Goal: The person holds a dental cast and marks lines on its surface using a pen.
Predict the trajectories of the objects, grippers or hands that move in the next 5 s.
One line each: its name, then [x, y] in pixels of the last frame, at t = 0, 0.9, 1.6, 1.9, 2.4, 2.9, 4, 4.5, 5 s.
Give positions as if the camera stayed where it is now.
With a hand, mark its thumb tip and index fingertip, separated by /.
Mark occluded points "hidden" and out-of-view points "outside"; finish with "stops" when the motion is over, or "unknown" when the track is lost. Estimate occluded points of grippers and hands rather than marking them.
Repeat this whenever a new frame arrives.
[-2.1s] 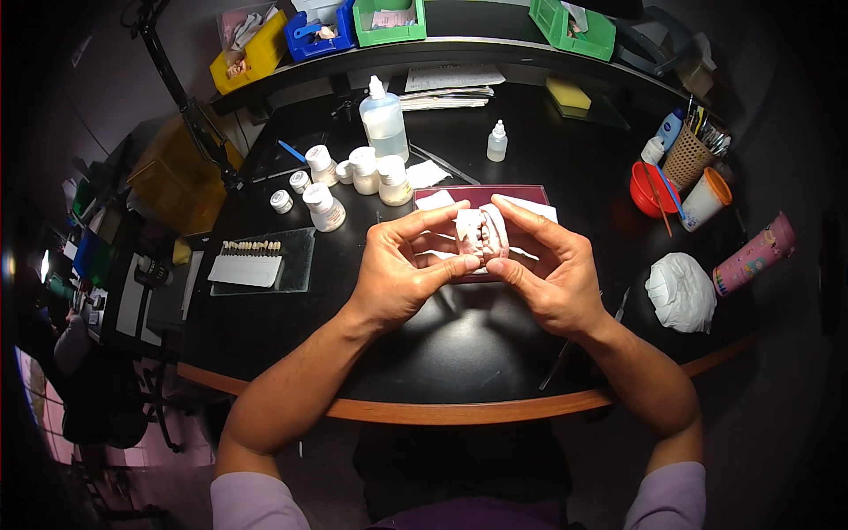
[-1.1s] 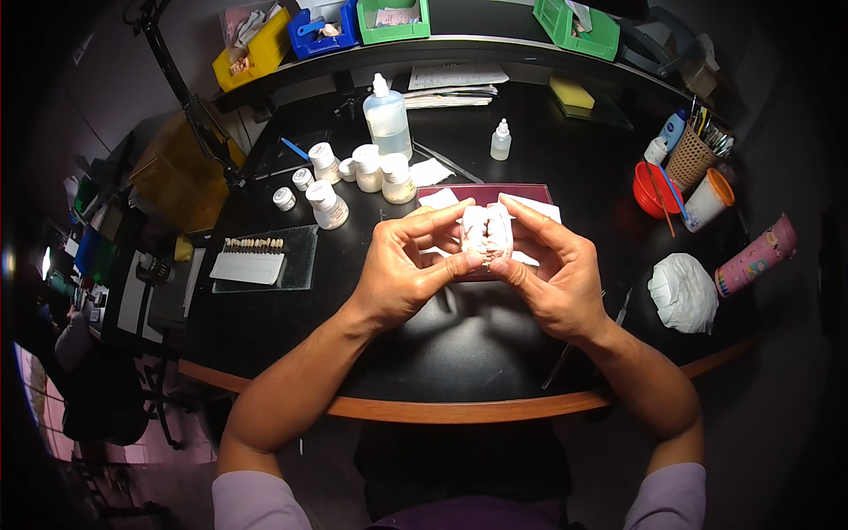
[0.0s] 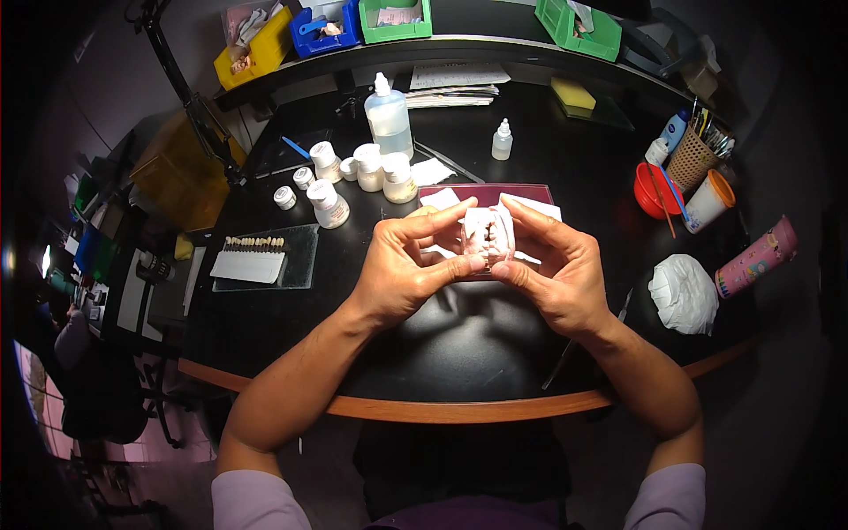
pale pink plaster dental cast: [489, 236] [488, 236] [487, 238] [487, 238] [486, 237] [487, 236] [484, 250] [481, 259] [473, 265]
left hand: [479, 266]/[479, 201] [478, 263]/[478, 206] [481, 264]/[480, 206] [480, 265]/[479, 209] [480, 264]/[480, 207] [478, 264]/[478, 204] [475, 263]/[490, 231] [492, 282]/[494, 250] [475, 287]/[471, 186]
right hand: [494, 270]/[499, 198] [496, 271]/[500, 199] [492, 271]/[499, 202] [491, 273]/[498, 204] [492, 273]/[497, 204] [492, 272]/[497, 201] [483, 285]/[493, 216] [468, 306]/[493, 243] [495, 298]/[496, 238]

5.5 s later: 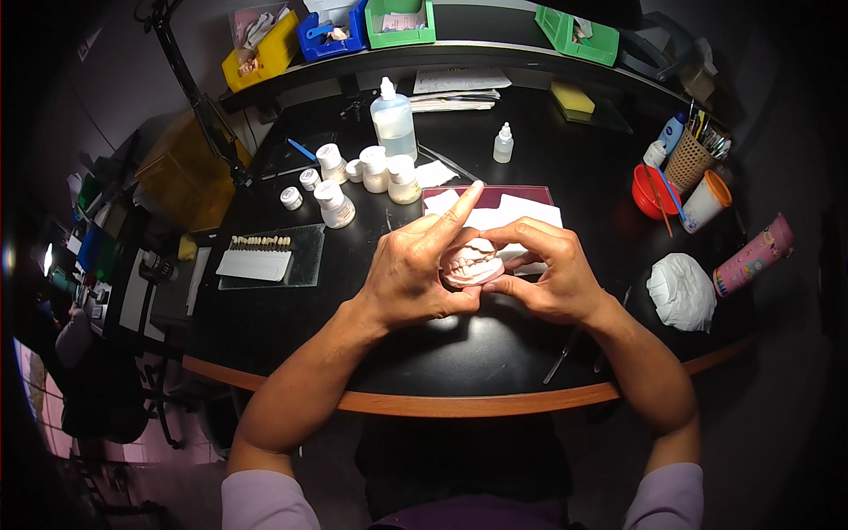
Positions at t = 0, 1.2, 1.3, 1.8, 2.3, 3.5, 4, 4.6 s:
pale pink plaster dental cast: [470, 262] [476, 256] [475, 255] [473, 257] [474, 260] [474, 253] [473, 253] [507, 270]
left hand: [471, 284]/[479, 181] [476, 283]/[489, 227] [474, 281]/[486, 226] [472, 278]/[488, 232] [471, 279]/[489, 234] [478, 285]/[487, 229] [476, 283]/[485, 231] [501, 290]/[517, 249]
right hand: [489, 288]/[485, 241] [493, 279]/[490, 234] [493, 278]/[490, 233] [491, 279]/[489, 235] [491, 283]/[490, 239] [487, 278]/[489, 232] [487, 278]/[489, 234] [554, 161]/[550, 162]

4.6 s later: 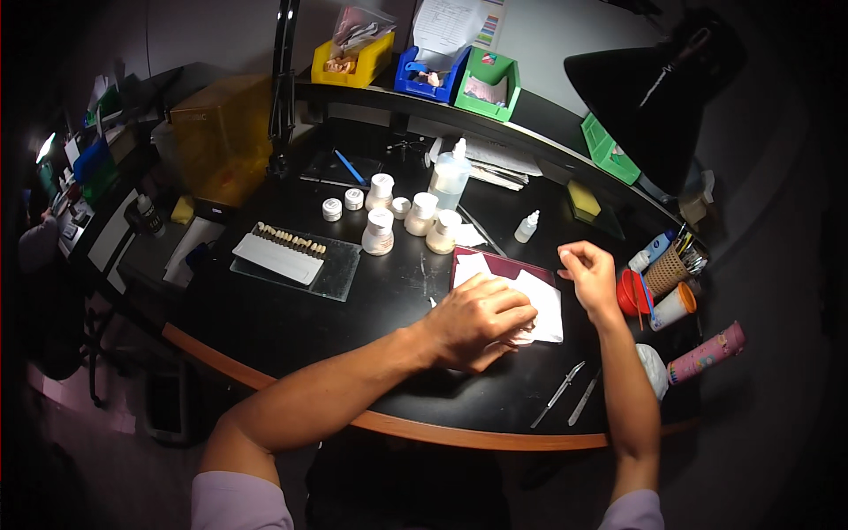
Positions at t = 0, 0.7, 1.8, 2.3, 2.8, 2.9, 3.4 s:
pale pink plaster dental cast: [517, 330] [499, 317] [505, 310] [491, 304] [493, 306] [494, 306] [496, 314]
black pen: [498, 171] [498, 173] [553, 190] [578, 246] [597, 313] [589, 326] [577, 344]
left hand: [505, 345]/[532, 314] [509, 338]/[521, 317] [506, 331]/[519, 291] [487, 324]/[502, 287] [490, 323]/[507, 287] [491, 324]/[507, 286] [491, 332]/[511, 294]
right hand: [562, 251]/[558, 250] [522, 185]/[524, 185] [575, 207]/[575, 211] [574, 281]/[563, 262] [553, 304]/[568, 297] [539, 317]/[556, 309] [526, 329]/[537, 323]

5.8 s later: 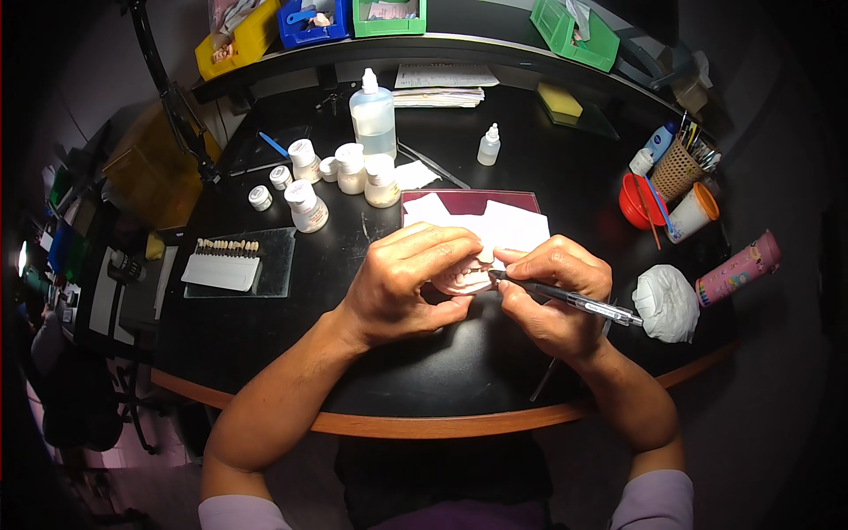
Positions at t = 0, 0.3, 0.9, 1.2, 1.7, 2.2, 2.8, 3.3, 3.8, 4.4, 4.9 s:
black pen: [567, 298] [567, 299] [569, 295] [567, 295] [562, 314] [555, 310] stops
right hand: [505, 288]/[511, 274] [505, 289]/[511, 276] [505, 284]/[512, 270] [509, 281]/[513, 272] [499, 297]/[509, 283] [489, 298]/[498, 285] stops

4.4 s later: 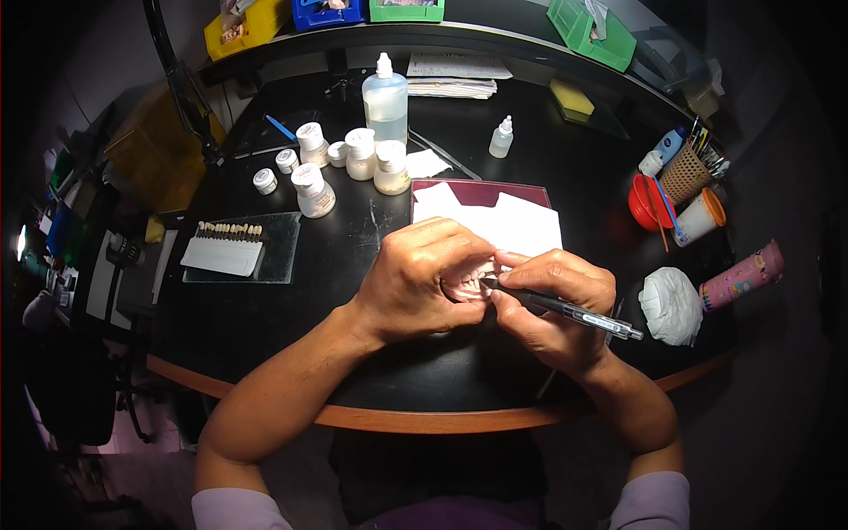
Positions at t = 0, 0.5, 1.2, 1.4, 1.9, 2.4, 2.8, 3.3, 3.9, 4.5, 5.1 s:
pale pink plaster dental cast: [469, 280] [469, 279] [468, 279] [468, 279] [468, 279] [465, 280] [467, 278] [501, 260] [481, 254] stops
black pen: [563, 307] [565, 308] [560, 305] [561, 306] [561, 308] [561, 308] [558, 302] [606, 289] [595, 287] [588, 306] [599, 300]
left hand: [480, 290]/[491, 255] [482, 293]/[493, 250] [481, 292]/[495, 250] [480, 292]/[493, 250] [479, 293]/[492, 250] [479, 293]/[490, 251] [475, 290]/[489, 250] [494, 277]/[489, 247] [491, 275]/[496, 221] [488, 281]/[487, 227] [487, 281]/[490, 229]
right hand: [499, 295]/[505, 279] [499, 297]/[505, 281] [498, 292]/[504, 278] [499, 292]/[504, 278] [500, 293]/[503, 280] [497, 294]/[503, 281] [495, 293]/[502, 276] [554, 272]/[549, 258] [540, 257]/[553, 239] [525, 280]/[535, 269] [530, 276]/[545, 267]

